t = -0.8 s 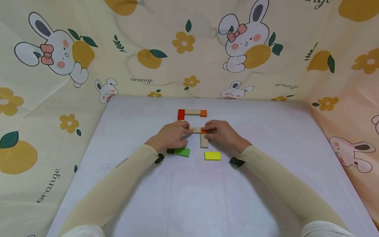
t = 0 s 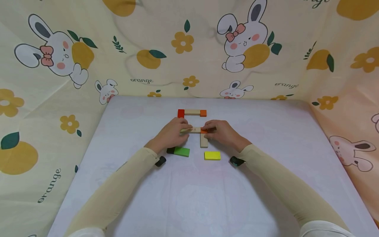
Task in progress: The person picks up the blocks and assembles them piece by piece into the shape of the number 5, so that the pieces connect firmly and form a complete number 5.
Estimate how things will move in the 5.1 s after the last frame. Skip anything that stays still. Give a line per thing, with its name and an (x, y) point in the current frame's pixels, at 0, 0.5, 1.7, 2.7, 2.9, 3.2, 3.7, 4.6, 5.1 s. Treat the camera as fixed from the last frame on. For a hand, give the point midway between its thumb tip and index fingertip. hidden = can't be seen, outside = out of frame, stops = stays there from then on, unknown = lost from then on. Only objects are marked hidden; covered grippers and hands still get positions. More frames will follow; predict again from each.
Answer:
yellow rectangular block: (213, 155) (213, 155) (213, 155) (206, 155) (205, 156) (204, 155) (202, 153) stops
left hand: (195, 132) (205, 143) (214, 155) (207, 160) (206, 160) (204, 159) (202, 157) stops

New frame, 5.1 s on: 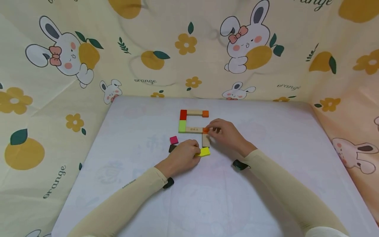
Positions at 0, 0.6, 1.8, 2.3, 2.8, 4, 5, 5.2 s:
left hand: (203, 156) (192, 147) (189, 152) (190, 153) (191, 153) (191, 153) (179, 147) (179, 149)
right hand: (210, 132) (213, 152) (213, 155) (213, 156) (214, 156) (203, 158) (200, 159) (199, 159)

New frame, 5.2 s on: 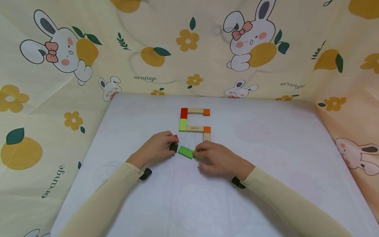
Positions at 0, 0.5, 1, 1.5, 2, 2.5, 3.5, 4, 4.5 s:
left hand: (180, 148) (181, 150) (181, 149) (181, 148) (182, 148) (181, 134) (178, 135) stops

